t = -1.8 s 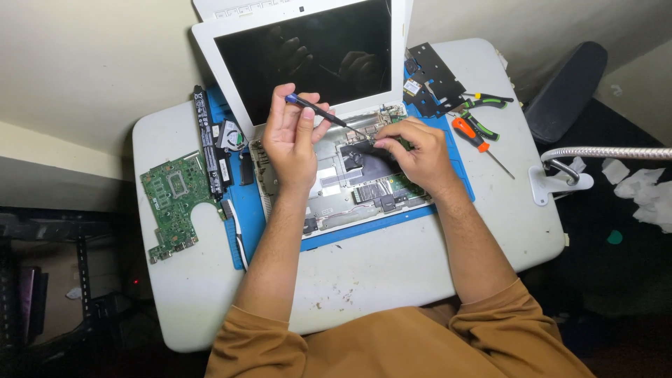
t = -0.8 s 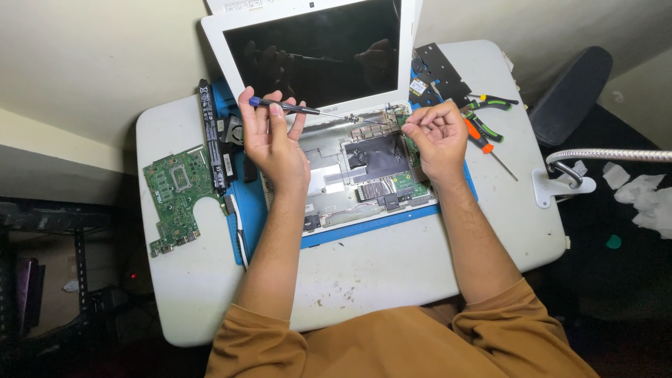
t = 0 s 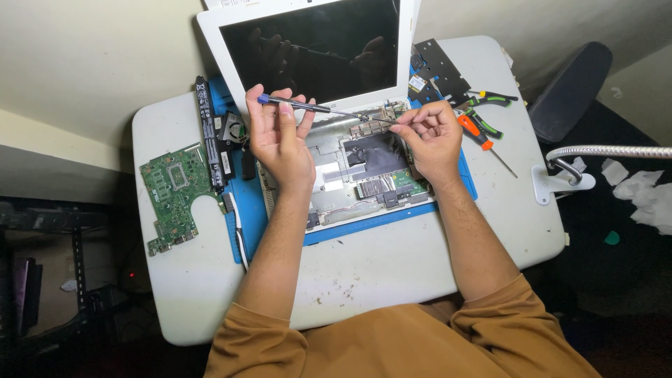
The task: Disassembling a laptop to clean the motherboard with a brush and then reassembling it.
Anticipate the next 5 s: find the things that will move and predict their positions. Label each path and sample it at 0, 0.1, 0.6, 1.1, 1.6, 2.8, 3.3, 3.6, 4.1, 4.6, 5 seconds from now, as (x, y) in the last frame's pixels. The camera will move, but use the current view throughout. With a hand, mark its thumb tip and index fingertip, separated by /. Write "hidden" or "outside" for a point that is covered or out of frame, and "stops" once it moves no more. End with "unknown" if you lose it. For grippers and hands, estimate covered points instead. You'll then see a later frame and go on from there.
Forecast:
black precision screwdriver with blue cap: (322, 109) (323, 109) (340, 108) (378, 75) (398, 65) (422, 61) (426, 59) (425, 58) (423, 64) (329, 132) (351, 234)
left hand: (283, 106)/(258, 86) (285, 107)/(259, 86) (314, 99)/(291, 77) (373, 61)/(378, 37) (400, 53)/(413, 30) (425, 60)/(447, 41) (420, 63)/(450, 42) (420, 65)/(450, 43) (422, 69)/(444, 54) (351, 131)/(330, 127) (346, 247)/(325, 258)
right hand: (394, 123)/(418, 119) (392, 122)/(417, 119) (393, 126)/(409, 117) (389, 105)/(392, 102) (391, 105)/(395, 101) (409, 79)/(417, 75) (412, 79)/(405, 70) (415, 80)/(404, 72) (411, 77)/(416, 97) (411, 114)/(414, 101) (415, 133)/(417, 129)

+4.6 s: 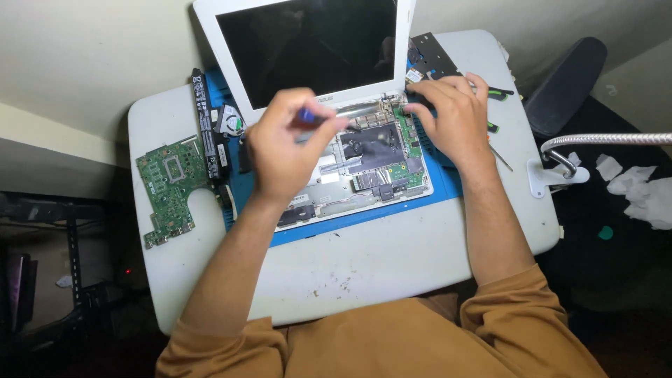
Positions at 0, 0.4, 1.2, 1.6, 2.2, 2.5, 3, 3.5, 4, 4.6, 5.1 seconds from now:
black precision screwdriver with blue cap: (323, 120) (346, 225) (358, 242) (354, 237) stops
left hand: (345, 116)/(324, 112) (341, 236)/(319, 247) (339, 247)/(344, 241) (347, 239)/(346, 227) (369, 117)/(379, 114) (374, 117)/(383, 115) (375, 111)/(384, 113) (372, 109)/(383, 114) (375, 115)/(385, 118) (381, 120)/(393, 120) (367, 109)/(382, 107)
right hand: (406, 105)/(409, 91) (410, 123)/(412, 120) (406, 138)/(403, 134) (406, 136)/(402, 135) (403, 139)/(396, 137) (405, 141)/(398, 138) (420, 126)/(410, 124) (428, 103)/(416, 104) (422, 136)/(411, 133) (423, 140)/(411, 136) (420, 143)/(408, 137)

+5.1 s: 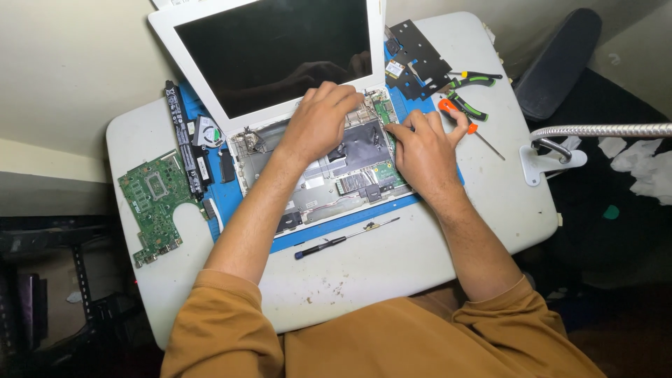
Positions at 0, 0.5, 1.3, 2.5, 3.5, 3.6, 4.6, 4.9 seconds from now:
left hand: (345, 106)/(361, 102) (348, 102)/(359, 104) (351, 108)/(359, 106) (350, 114)/(367, 109) (377, 121)/(374, 121) (379, 119)/(373, 120) (375, 116)/(373, 114) (373, 115)/(369, 117)
right hand: (404, 137)/(391, 132) (405, 134)/(391, 129) (407, 126)/(395, 120) (398, 131)/(400, 134) (392, 135)/(390, 136) stops

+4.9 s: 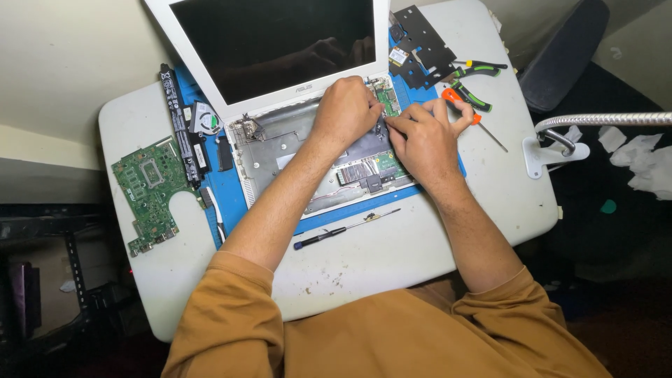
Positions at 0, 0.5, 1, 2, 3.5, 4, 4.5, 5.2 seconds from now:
left hand: (376, 105)/(371, 108) (373, 102)/(366, 102) (374, 103)/(376, 106) (371, 104)/(374, 110) (387, 135)/(373, 110) stops
right hand: (393, 123)/(391, 125) (395, 120)/(394, 122) (398, 115)/(396, 117) (398, 118)/(394, 122) (410, 142)/(402, 145) (415, 140)/(403, 140) (405, 140)/(401, 137) (412, 152)/(410, 151)

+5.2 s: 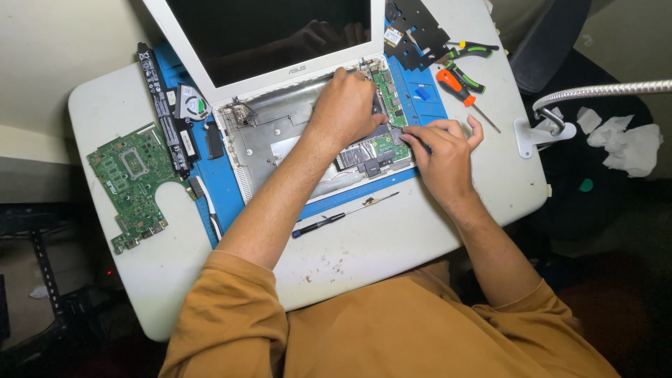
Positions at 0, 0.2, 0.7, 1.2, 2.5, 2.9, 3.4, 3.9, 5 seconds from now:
left hand: (382, 119)/(366, 95) (381, 119)/(366, 96) (373, 111)/(372, 82) (242, 84)/(241, 89) (226, 147)/(223, 150) (208, 147)/(211, 148) (159, 147)/(162, 153) (158, 160)/(161, 147) (149, 181)/(97, 181)
right hand: (408, 134)/(406, 134) (409, 138)/(408, 138) (414, 140)/(411, 134) (414, 105)/(409, 100) (267, 112)/(259, 110) (268, 116)/(250, 104) (352, 107)/(386, 140) (413, 101)/(395, 88) (382, 100)/(363, 100)

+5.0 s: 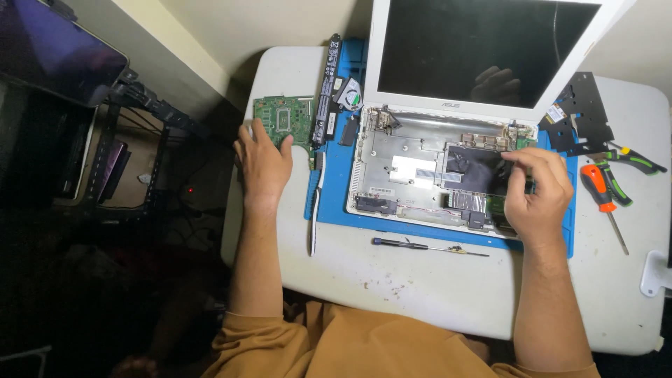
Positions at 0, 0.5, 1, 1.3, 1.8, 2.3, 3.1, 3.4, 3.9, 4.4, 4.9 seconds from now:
green laptop motherboard: (279, 126) (274, 130) (342, 151) (426, 174) (457, 165) (460, 166) (463, 165) (438, 182) (406, 202) (412, 199) (432, 190)
white and black toothbrush: (317, 204) (317, 204) (317, 204) (317, 204) (312, 188) (339, 172) (388, 217) (369, 216) (370, 171) (413, 194) (420, 217)
left hand: (289, 137)/(256, 119) (282, 153)/(247, 132) (338, 186)/(297, 152) (399, 222)/(365, 167) (312, 200)/(307, 196) (329, 181)/(339, 180) (369, 223)/(380, 223) (348, 214)/(362, 221) (345, 171)/(370, 172) (394, 193)/(411, 198) (398, 214)/(412, 218)
right hand: (525, 165)/(507, 157) (509, 166)/(500, 158) (470, 184)/(448, 152) (473, 164)/(434, 160) (519, 173)/(472, 160) (520, 171)/(481, 162) (520, 161)/(487, 171) (488, 166)/(468, 181) (485, 183)/(445, 196) (520, 197)/(431, 174) (512, 167)/(450, 141)

